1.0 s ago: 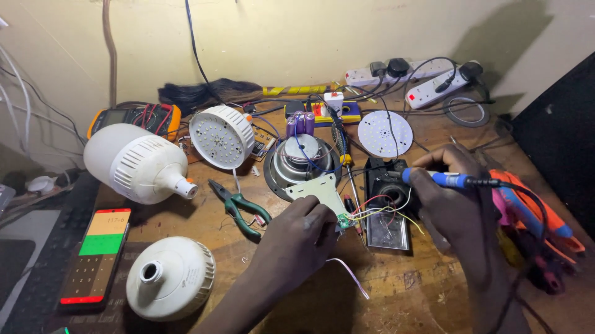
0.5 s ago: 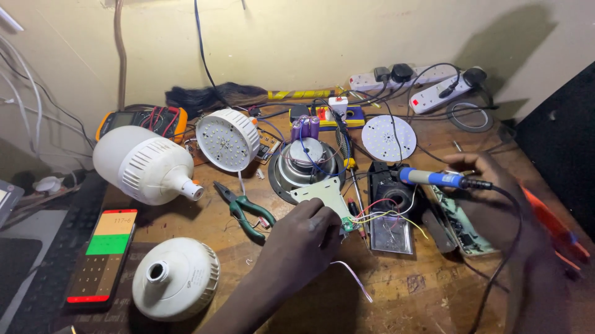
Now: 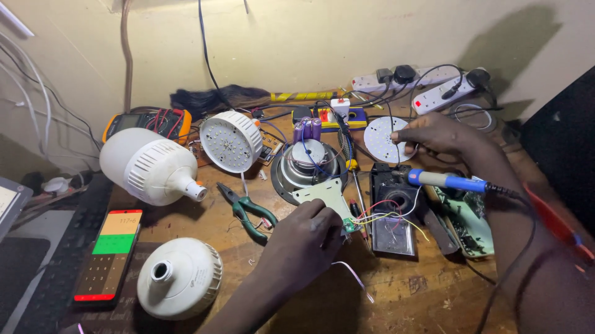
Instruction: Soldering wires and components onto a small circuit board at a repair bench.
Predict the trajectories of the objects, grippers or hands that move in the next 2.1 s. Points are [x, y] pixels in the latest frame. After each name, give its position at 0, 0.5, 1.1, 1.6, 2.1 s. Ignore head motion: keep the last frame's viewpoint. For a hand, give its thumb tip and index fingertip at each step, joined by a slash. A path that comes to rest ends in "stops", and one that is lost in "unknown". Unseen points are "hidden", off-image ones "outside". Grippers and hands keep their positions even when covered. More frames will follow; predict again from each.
pale green circuit board with wires: [328, 199] [328, 200] [328, 199] [327, 200] [325, 220]
left hand: [337, 230]/[334, 230] [337, 230]/[331, 231] [338, 227]/[333, 228] [311, 276]/[345, 262] [324, 203]/[320, 207]
right hand: [392, 138]/[404, 149] [415, 119]/[407, 111] [432, 138]/[415, 102] [363, 226]/[345, 203] [329, 212]/[322, 196]

